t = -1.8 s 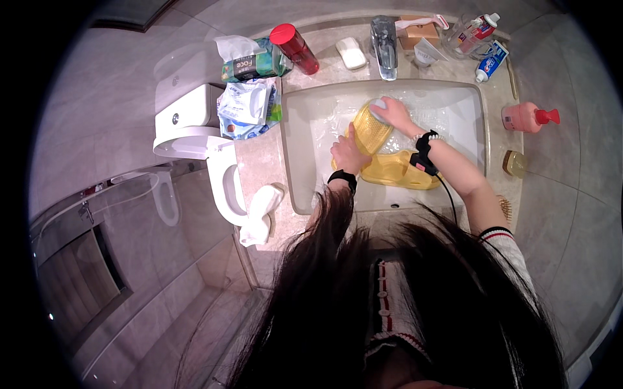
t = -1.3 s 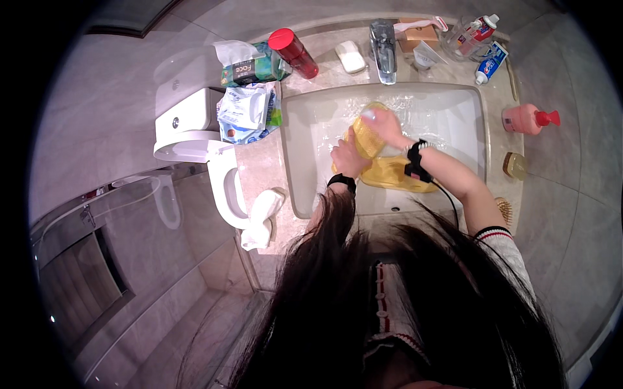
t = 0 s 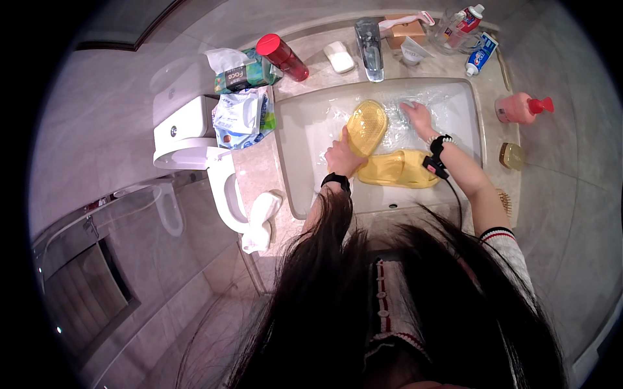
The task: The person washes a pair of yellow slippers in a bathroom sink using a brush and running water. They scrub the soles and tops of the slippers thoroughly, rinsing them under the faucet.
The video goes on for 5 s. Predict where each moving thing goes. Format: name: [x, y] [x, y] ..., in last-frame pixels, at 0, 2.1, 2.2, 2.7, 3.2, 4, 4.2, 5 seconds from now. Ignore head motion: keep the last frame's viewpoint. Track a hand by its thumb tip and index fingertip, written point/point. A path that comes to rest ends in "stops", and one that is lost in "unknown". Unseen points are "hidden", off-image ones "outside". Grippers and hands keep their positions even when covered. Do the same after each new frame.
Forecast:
yellow slipper: [362, 133] [359, 136] [359, 137] [365, 129] [367, 126] [367, 125] [368, 128] [356, 117]
white and teal scrub brush: [406, 109] [384, 125] [388, 123] [387, 114] [356, 142] [367, 134] [366, 144] [401, 123]
left hand: [365, 162]/[343, 127] [354, 175]/[335, 141] [352, 174]/[334, 141] [366, 169]/[344, 148] [368, 168]/[344, 148] [366, 168]/[345, 146] [361, 170]/[342, 144] [327, 118]/[319, 112]
right hand: [401, 102]/[407, 108] [376, 122]/[385, 123] [382, 118]/[390, 119] [382, 110]/[391, 111] [348, 144]/[359, 142] [359, 141]/[369, 140] [361, 148]/[370, 146] [394, 116]/[403, 115]

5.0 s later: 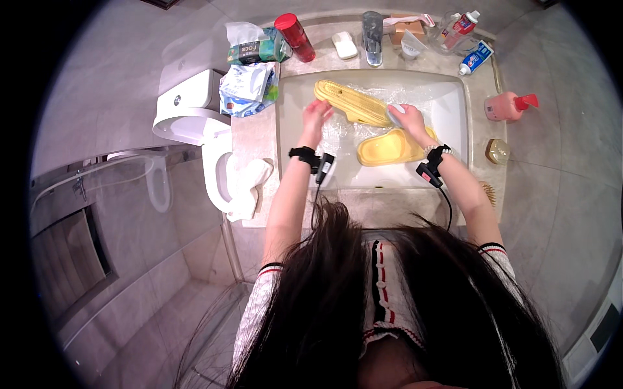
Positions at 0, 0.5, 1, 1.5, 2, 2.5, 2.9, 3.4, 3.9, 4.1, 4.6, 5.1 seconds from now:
yellow slipper: [354, 104] [372, 111] [365, 106] [339, 116] [347, 124] [350, 130] [349, 134] [348, 129] [347, 124] [345, 127] stops
white and teal scrub brush: [395, 115] [392, 120] [420, 103] [407, 115] [408, 110] [379, 102] [357, 109] [374, 106] [384, 102] [368, 108] [363, 101] [360, 103]
left hand: [326, 101]/[320, 95] [374, 117]/[375, 119] [359, 112]/[366, 113] [343, 122]/[335, 118] [340, 137]/[329, 111] [343, 149]/[337, 120] [343, 148]/[336, 120] [337, 145]/[336, 109] [347, 142]/[335, 132] [348, 142]/[340, 136] [353, 142]/[338, 128] [350, 148]/[333, 124]
right hand: [389, 106]/[398, 108] [388, 108]/[387, 117] [414, 91]/[427, 98] [402, 105]/[412, 107] [401, 103]/[413, 104] [374, 97]/[383, 103] [350, 105]/[360, 109] [368, 99]/[377, 104] [384, 88]/[388, 96] [363, 101]/[366, 107] [358, 100]/[362, 103] [354, 100]/[360, 107]

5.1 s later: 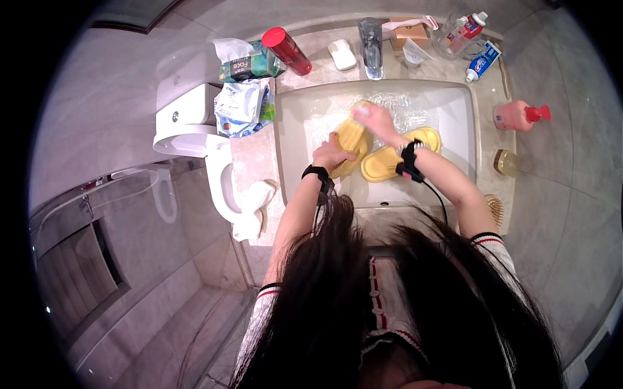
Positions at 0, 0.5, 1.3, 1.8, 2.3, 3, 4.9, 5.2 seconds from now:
yellow slipper: [350, 140] [351, 144] [354, 141] [353, 142] [357, 154] [354, 146] [342, 145] [343, 144]
white and teal scrub brush: [361, 114] [371, 124] [374, 115] [390, 108] [386, 113] [400, 125] [348, 132] [355, 130]
left hand: [354, 161]/[334, 135] [350, 168]/[339, 130] [352, 166]/[340, 127] [351, 169]/[337, 131] [343, 177]/[347, 138] [341, 173]/[345, 134] [340, 167]/[330, 130] [340, 166]/[331, 130]
right hand: [355, 111]/[361, 117] [364, 117]/[372, 123] [366, 108]/[375, 113] [385, 101]/[395, 106] [383, 98]/[394, 105] [397, 106]/[409, 113] [344, 125]/[353, 129] [353, 124]/[362, 128]

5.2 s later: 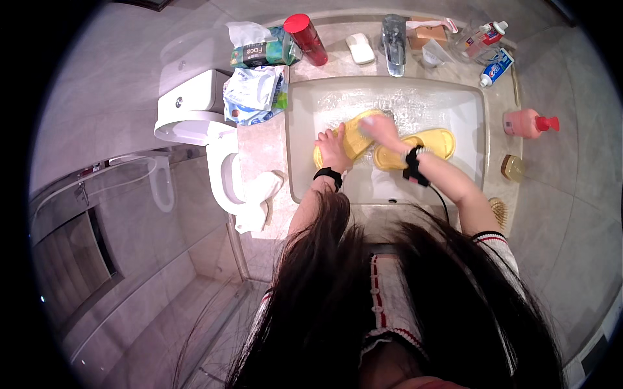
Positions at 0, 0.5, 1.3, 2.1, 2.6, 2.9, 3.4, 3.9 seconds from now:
yellow slipper: [350, 139] [353, 139] [354, 136] [370, 128] [441, 122] [485, 113] [504, 127] [514, 117]
white and teal scrub brush: [366, 125] [368, 118] [406, 112] [435, 143] [469, 155] stops
left hand: [347, 161]/[339, 124] [350, 160]/[341, 123] [351, 160]/[342, 122] [363, 161]/[354, 115] [424, 153]/[423, 97] [466, 140]/[474, 86] [483, 149]/[507, 100] [486, 119]/[517, 89]
right hand: [362, 119]/[371, 124] [361, 116]/[371, 120] [400, 110]/[409, 109] [429, 147]/[433, 138] [491, 126]/[490, 125] [551, 98]/[546, 90] [541, 97]/[531, 90] [539, 100]/[534, 98]

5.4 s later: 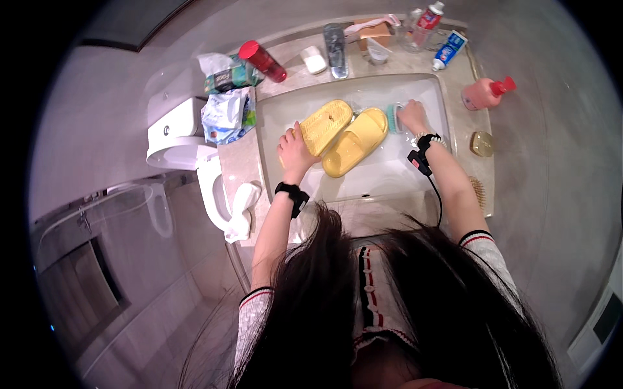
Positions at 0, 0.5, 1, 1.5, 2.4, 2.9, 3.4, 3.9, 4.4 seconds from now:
white and teal scrub brush: [396, 119] [377, 99] [357, 111] [335, 127] [337, 131] [336, 126] [342, 112] [336, 133] [343, 113]
left hand: [317, 159]/[298, 123] [318, 157]/[300, 127] [327, 166]/[302, 134] [334, 161]/[305, 135] [335, 158]/[306, 135] stops
right hand: [399, 110]/[406, 108] [371, 102]/[378, 94] [351, 113]/[358, 107] [325, 136]/[333, 134] [329, 139]/[335, 138] [329, 139]/[334, 137] [335, 130]/[339, 129] [334, 142]/[339, 140] [337, 134]/[342, 132]

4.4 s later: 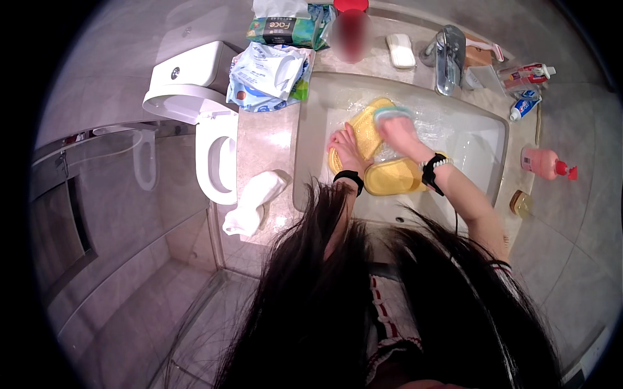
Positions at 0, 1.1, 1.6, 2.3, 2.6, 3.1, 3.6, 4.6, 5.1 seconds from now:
white and teal scrub brush: [392, 117] [398, 116] [380, 132] [381, 127] [391, 114] [376, 133] [394, 113] [388, 117] [379, 122]

